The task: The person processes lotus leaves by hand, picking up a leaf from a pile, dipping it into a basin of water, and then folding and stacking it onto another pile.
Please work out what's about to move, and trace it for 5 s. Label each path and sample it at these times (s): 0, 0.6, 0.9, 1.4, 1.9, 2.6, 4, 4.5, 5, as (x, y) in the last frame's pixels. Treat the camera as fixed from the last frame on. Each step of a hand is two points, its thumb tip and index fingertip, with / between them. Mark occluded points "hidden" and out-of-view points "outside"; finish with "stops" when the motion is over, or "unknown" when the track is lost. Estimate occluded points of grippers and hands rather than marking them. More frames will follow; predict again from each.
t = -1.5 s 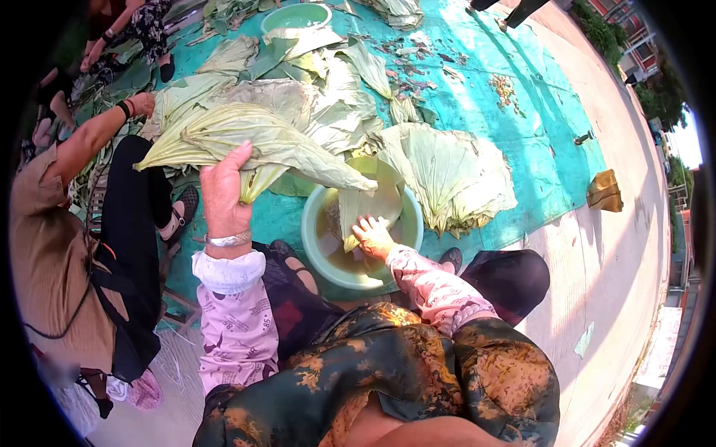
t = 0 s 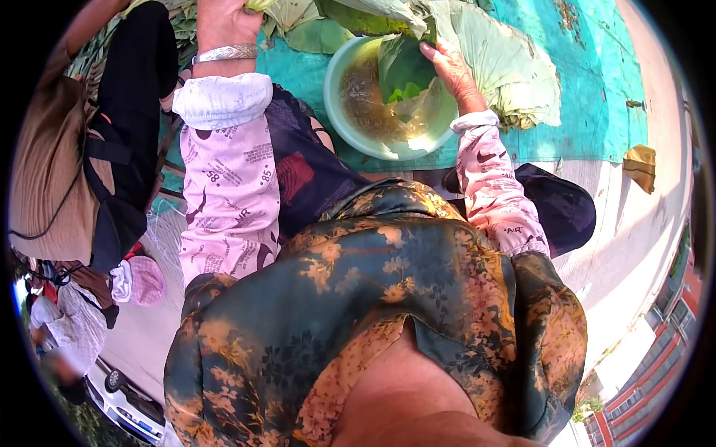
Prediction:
bunch of pale folded lotus leaves: (358, 11) outside outside outside outside outside outside outside outside
green lotus leaf with pale underside: (407, 73) (401, 78) (402, 69) (530, 27) (535, 50) (528, 68) (499, 48) stops
left hand: outside outside outside outside outside outside outside (370, 9)/outside (365, 13)/outside
right hand: (421, 47)/(415, 40) (428, 65)/(427, 62) (439, 48)/(435, 45) (568, 42)/(569, 41) (537, 81)/(536, 66) (532, 94)/(531, 89) (359, 24)/outside (368, 8)/outside (408, 5)/outside

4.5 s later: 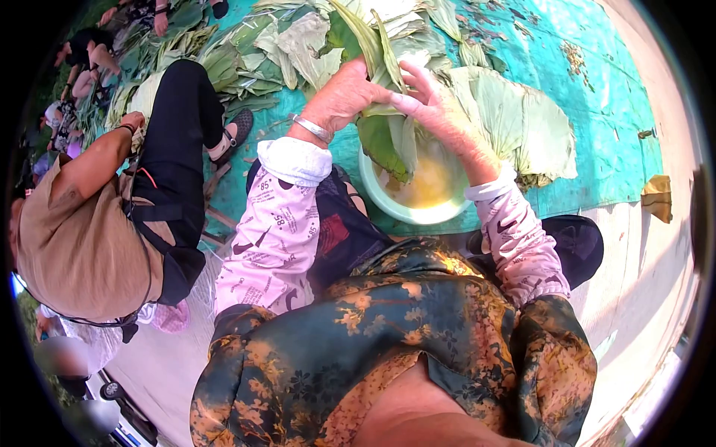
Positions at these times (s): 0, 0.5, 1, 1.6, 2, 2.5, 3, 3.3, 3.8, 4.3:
bunch of pale folded lotus leaves: (378, 78) (395, 77) (348, 74) (359, 83) (374, 87) (397, 98) (414, 44) (414, 51) (396, 66) (368, 59)
green lotus leaf with pale underside: hidden (423, 111) (462, 102) (429, 157) (432, 162) (430, 159) (449, 158) (452, 161) (462, 166) (444, 162)
left hand: (397, 95)/(402, 69) (393, 97)/(401, 77) (328, 54)/(322, 46) (327, 48)/(324, 46) (322, 54)/(325, 52) (346, 69)/(349, 56) (372, 24)/(359, 22) (371, 28)/(356, 27) (337, 42)/(338, 39) (340, 46)/(324, 41)
right hand: (395, 96)/(407, 65) (429, 85)/(425, 76) (463, 101)/(462, 92) (426, 180)/(419, 165) (430, 185)/(426, 170) (411, 176)/(413, 159) (417, 173)/(426, 148) (424, 177)/(433, 153) (420, 171)/(426, 152) (416, 176)/(414, 173)

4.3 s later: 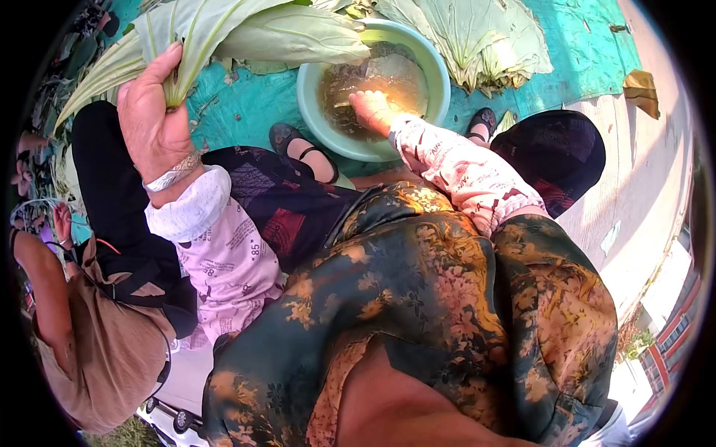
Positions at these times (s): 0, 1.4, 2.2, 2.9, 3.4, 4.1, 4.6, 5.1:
bunch of pale folded lotus leaves: (218, 34) (229, 29) (218, 37) (227, 28) (219, 30) (191, 44) (184, 48) (184, 49)
green lotus leaf with pale underside: (386, 84) outside outside (484, 26) stops
left hand: (172, 47)/(159, 49) (186, 46)/(169, 42) (183, 54)/(166, 40) (190, 43)/(176, 30) (195, 39)/(188, 27) (214, 38)/(194, 17) (211, 33)/(196, 13) (207, 42)/(188, 28)
right hand: (360, 108)/(357, 105) outside outside (470, 55)/(463, 36) (465, 61)/(466, 38) (419, 10)/outside (378, 25)/(378, 4) (377, 39)/(377, 16)

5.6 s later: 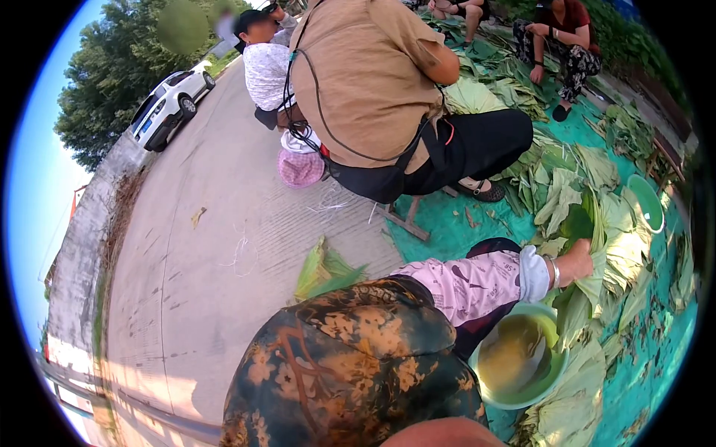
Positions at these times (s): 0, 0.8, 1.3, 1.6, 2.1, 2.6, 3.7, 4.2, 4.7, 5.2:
bunch of pale folded lotus leaves: (587, 255) (589, 277) (586, 265) (583, 266) (589, 266) (594, 267) (599, 274) (581, 256) (547, 257) (546, 312)
dark green lotus leaf: hidden hidden outside (589, 402) (534, 360) (589, 403) (566, 429) stops
left hand: (590, 262)/(598, 252) (582, 264)/(591, 260) (583, 244)/(585, 233) (588, 240)/(587, 236) (583, 248)/(590, 244) (596, 243)/(593, 239) (596, 259)/(599, 253) (583, 262)/(586, 252) (557, 282)/(561, 276) (561, 299)/(564, 308)
right hand: (559, 373)/(573, 371) outside unknown

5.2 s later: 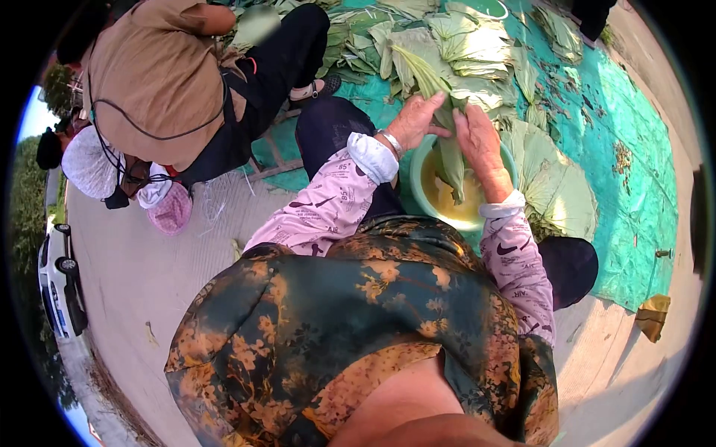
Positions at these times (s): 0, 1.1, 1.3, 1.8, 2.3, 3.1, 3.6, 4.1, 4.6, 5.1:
bunch of pale folded lotus leaves: (443, 117) (412, 46) (429, 50) (435, 50) (441, 56) (451, 103) (444, 64) (455, 64) (458, 68) (478, 100)
bright green lotus leaf: hidden (479, 171) (482, 171) (488, 190) (489, 185) (497, 174) (540, 156) (586, 179) (569, 199) (569, 204)
left hand: (445, 98)/(456, 103) (432, 42)/(433, 46) (443, 47)/(444, 54) (460, 54)/(462, 53) (462, 62)/(461, 61) (452, 43)/(451, 52) (447, 41)/(444, 42) (457, 45)/(452, 48) (465, 64)/(466, 69) (476, 109)/(479, 106)
right hand: (455, 115)/(461, 111) (464, 178)/(462, 170) (459, 182)/(458, 171) (457, 195)/(459, 178) (457, 193)/(458, 177) (510, 158)/(508, 154) (579, 147)/(579, 145) (567, 185)/(568, 172) (542, 207)/(548, 192) (509, 101)/(511, 89)

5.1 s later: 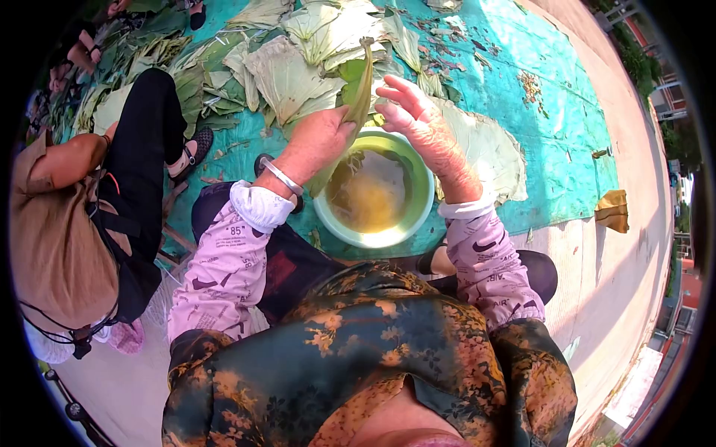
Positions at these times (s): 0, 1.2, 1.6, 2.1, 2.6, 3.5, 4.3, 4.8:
bunch of pale folded lotus leaves: (351, 112) (377, 190) (366, 191) (367, 187) (386, 178) (383, 181) stops
left hand: (351, 125)/(354, 118) (355, 146)/(360, 119) (357, 147)/(364, 119) (349, 138)/(350, 115) (347, 134)/(345, 118) (357, 147)/(356, 122) (353, 200)/(346, 175) (355, 185)/(353, 181)
right hand: (388, 105)/(387, 83) (414, 197)/(407, 187) (403, 196)/(400, 187) (414, 186)/(410, 173) (426, 165)/(421, 150) (381, 214)/(372, 205) (382, 209)/(377, 198) (394, 210)/(379, 197)

